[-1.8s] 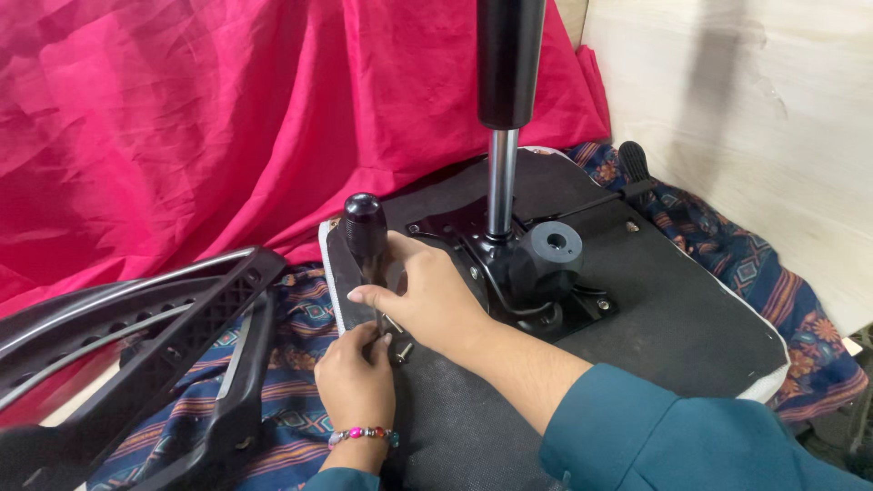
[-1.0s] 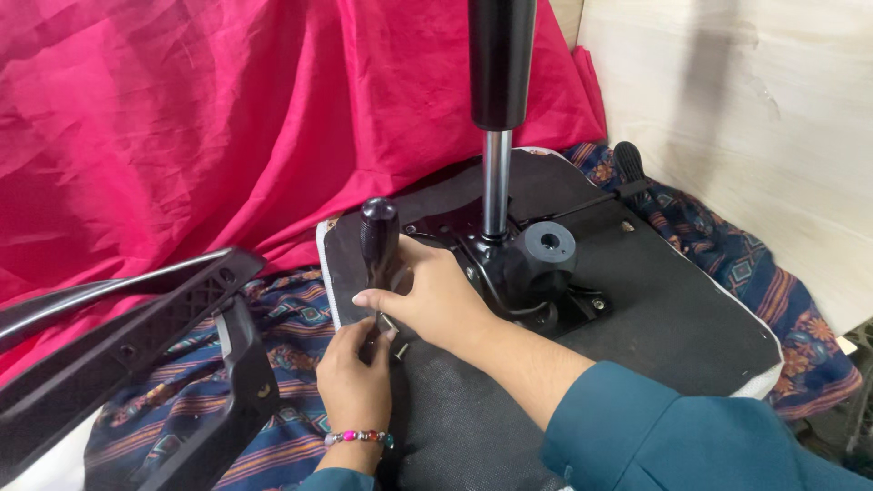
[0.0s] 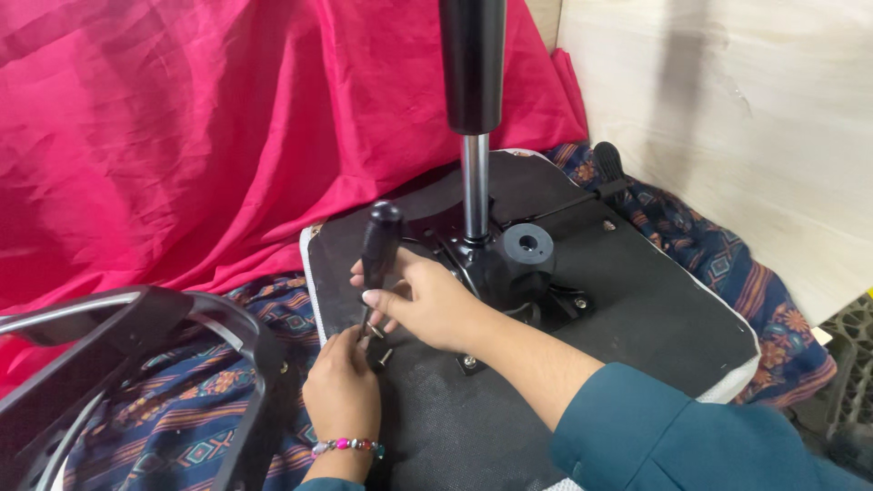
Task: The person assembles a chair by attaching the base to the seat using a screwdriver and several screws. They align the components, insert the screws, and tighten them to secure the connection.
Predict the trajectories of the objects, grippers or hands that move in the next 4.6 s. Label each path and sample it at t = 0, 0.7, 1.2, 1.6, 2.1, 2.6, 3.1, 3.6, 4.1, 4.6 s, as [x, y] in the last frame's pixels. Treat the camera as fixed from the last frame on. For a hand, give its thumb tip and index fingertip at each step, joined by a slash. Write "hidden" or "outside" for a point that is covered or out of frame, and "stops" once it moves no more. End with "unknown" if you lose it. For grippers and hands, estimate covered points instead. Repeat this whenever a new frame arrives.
black-handled screwdriver: [374, 282] [372, 281] [368, 277] [361, 279] [360, 283] [366, 286] [377, 288] [353, 289] [353, 289] [364, 286]
right hand: [366, 299]/[359, 274] [358, 296]/[365, 270] [365, 292]/[368, 272] [356, 296]/[356, 272] [344, 306]/[357, 283] [358, 308]/[349, 291] [354, 306]/[371, 291] [349, 312]/[348, 289] [344, 304]/[341, 283] [346, 303]/[362, 273]

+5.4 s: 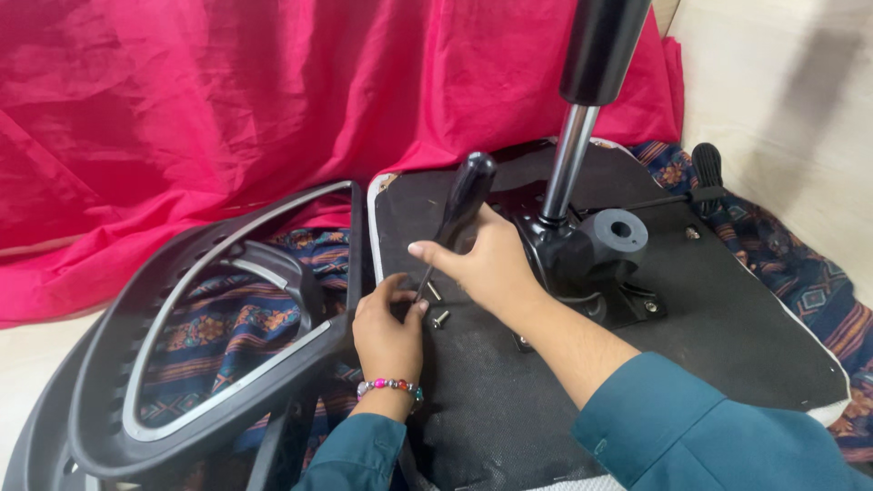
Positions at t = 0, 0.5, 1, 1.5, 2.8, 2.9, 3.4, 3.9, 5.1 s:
black-handled screwdriver: [443, 243] [421, 236] [419, 228] [421, 232] [421, 248] [423, 251] [437, 253] [434, 252] [423, 253]
left hand: [420, 304]/[401, 275] [430, 310]/[394, 267] [427, 298]/[411, 285] [417, 292]/[416, 286] stops
right hand: [418, 251]/[442, 227] [414, 254]/[421, 226] [401, 240]/[410, 224] [406, 250]/[407, 226] [416, 264]/[406, 245] [416, 268]/[411, 247] [412, 266]/[413, 240] [405, 265]/[426, 248] [407, 264]/[411, 229]

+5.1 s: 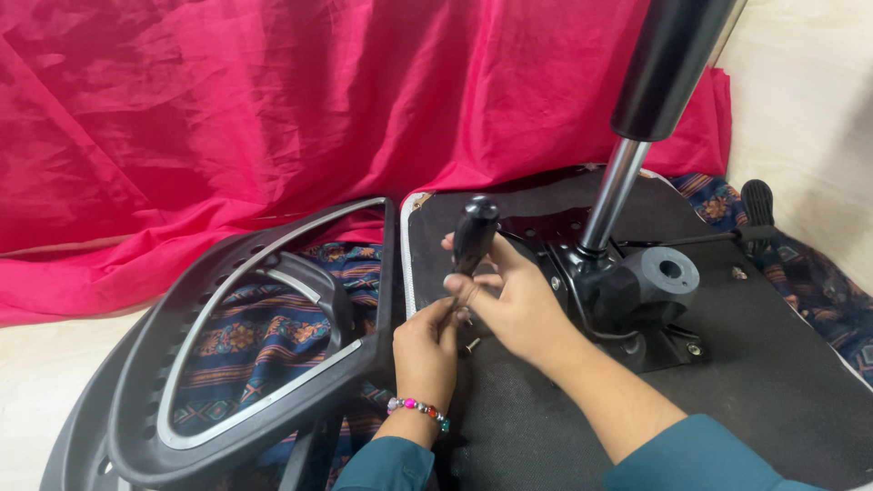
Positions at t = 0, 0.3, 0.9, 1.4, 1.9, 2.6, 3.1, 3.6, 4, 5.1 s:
black-handled screwdriver: [461, 274] [474, 282] [463, 286] [390, 253] [371, 245] [376, 258] [329, 247] [398, 267] [367, 388] [492, 364]
black chair seat with base and gas lift: [626, 327] [626, 327] [626, 327] [625, 326] [648, 336] [656, 327] [685, 330] [707, 368] [683, 384] [646, 341]
left hand: [456, 313]/[455, 302] [460, 315]/[460, 307] [460, 303]/[460, 307] [404, 268]/[408, 270] [386, 276]/[391, 272] [380, 287]/[391, 281] [347, 256]/[351, 257] [421, 298]/[392, 312] [396, 415]/[361, 447] [501, 404]/[485, 434]
right hand: [448, 286]/[452, 250] [463, 299]/[460, 278] [503, 287]/[500, 244] [558, 149]/[624, 113] [633, 120]/[664, 122] [679, 138]/[698, 161] [782, 137]/[780, 168] [788, 131]/[785, 151] [783, 136]/[759, 121] [721, 130]/[716, 137]

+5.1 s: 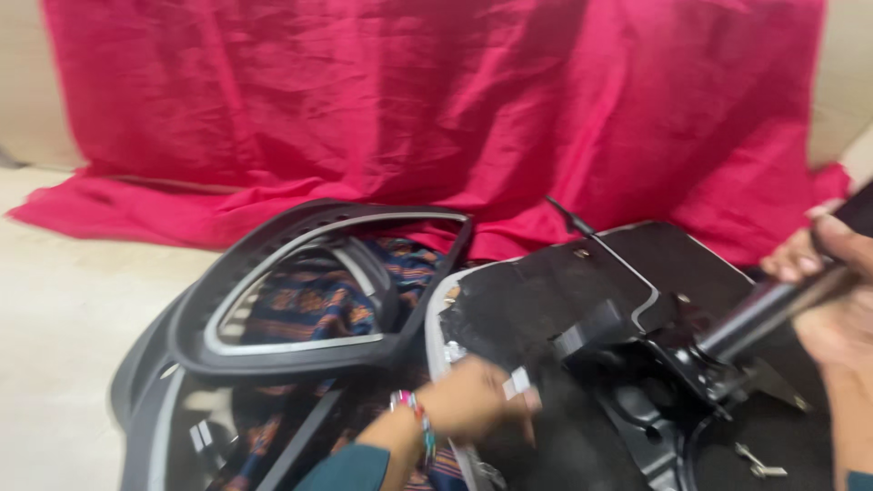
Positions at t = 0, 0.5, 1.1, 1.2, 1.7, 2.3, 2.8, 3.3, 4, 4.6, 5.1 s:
black-handled screwdriver: [535, 371] [506, 254] [452, 298] [450, 327] [446, 353] [452, 346] [439, 332] [441, 335] [701, 416] outside outside
black chair seat with base and gas lift: [689, 396] [689, 386] [684, 389] [696, 392] [678, 371] [682, 369] [686, 353] [676, 349] [707, 353] stops
left hand: [533, 407]/[510, 430] [509, 257]/[482, 257] [463, 325]/[442, 317] [455, 356]/[432, 350] [454, 380]/[431, 379] [458, 357]/[439, 366] [441, 345]/[433, 364] [444, 348]/[445, 383] [660, 434]/[663, 421] [644, 395]/[632, 358] [635, 412]/[624, 363]
right hand: [823, 226]/[815, 231] [750, 215]/[793, 235] [757, 222]/[780, 260] [748, 222]/[775, 254] [707, 209]/[742, 228] [729, 233]/[747, 225] [741, 266]/[727, 244] [717, 269]/[709, 259] [685, 418]/[663, 394] outside outside

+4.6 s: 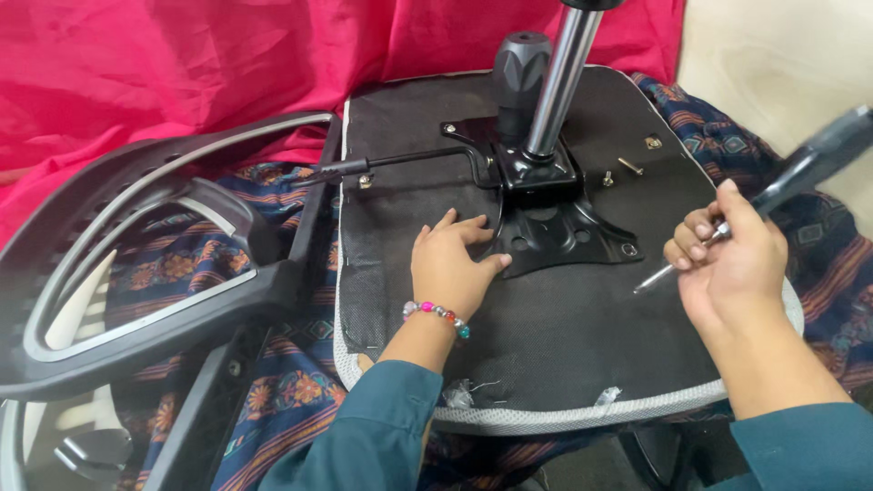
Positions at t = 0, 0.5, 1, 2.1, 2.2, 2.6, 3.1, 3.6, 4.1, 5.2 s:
black-handled screwdriver: [754, 209] [708, 223] [679, 227] [679, 223] [675, 224] [696, 223] [661, 224] [635, 237] [624, 238] [622, 219]
left hand: [505, 263]/[488, 234] [500, 283]/[481, 241] [506, 281]/[483, 245] [503, 285]/[487, 246] [503, 284]/[486, 246] [482, 283]/[492, 249] [481, 263]/[479, 245] [481, 264]/[478, 246] [484, 270]/[481, 256] [491, 284]/[483, 256]
right hand: [724, 182]/[720, 206] [695, 203]/[684, 241] [671, 212]/[649, 245] [674, 209]/[651, 235] [668, 209]/[646, 236] [685, 199]/[661, 219] [656, 209]/[636, 233] [624, 227]/[621, 226] [605, 233]/[614, 234] [599, 216]/[617, 227]

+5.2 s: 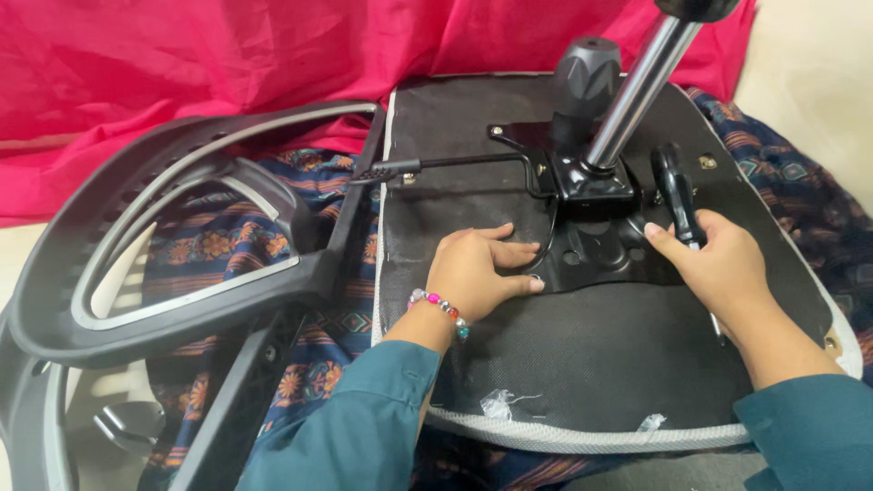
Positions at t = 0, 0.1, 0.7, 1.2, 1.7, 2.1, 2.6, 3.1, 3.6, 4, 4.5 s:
black-handled screwdriver: [690, 240] [694, 237] [722, 224] [734, 256] stops
long metal screw: [683, 180] [683, 180] [683, 180] [683, 180] [683, 180] [683, 180] [683, 180] [683, 180] [728, 110] [608, 243] [540, 305]
left hand: [537, 291]/[530, 261] [537, 286]/[530, 260] [532, 281]/[525, 266] [540, 292]/[532, 280] [542, 291]/[535, 283] [545, 297]/[532, 281] [543, 311]/[527, 278] [532, 317]/[528, 286] stops
right hand: [655, 232]/[672, 245] [662, 222]/[667, 243] [698, 222]/[711, 220] [696, 202]/[691, 186] [682, 209]/[679, 199] [674, 209]/[677, 208] [678, 206]/[685, 199] [687, 172]/[691, 142] [714, 128]/[721, 103] [608, 249]/[621, 224] [550, 305]/[552, 294]

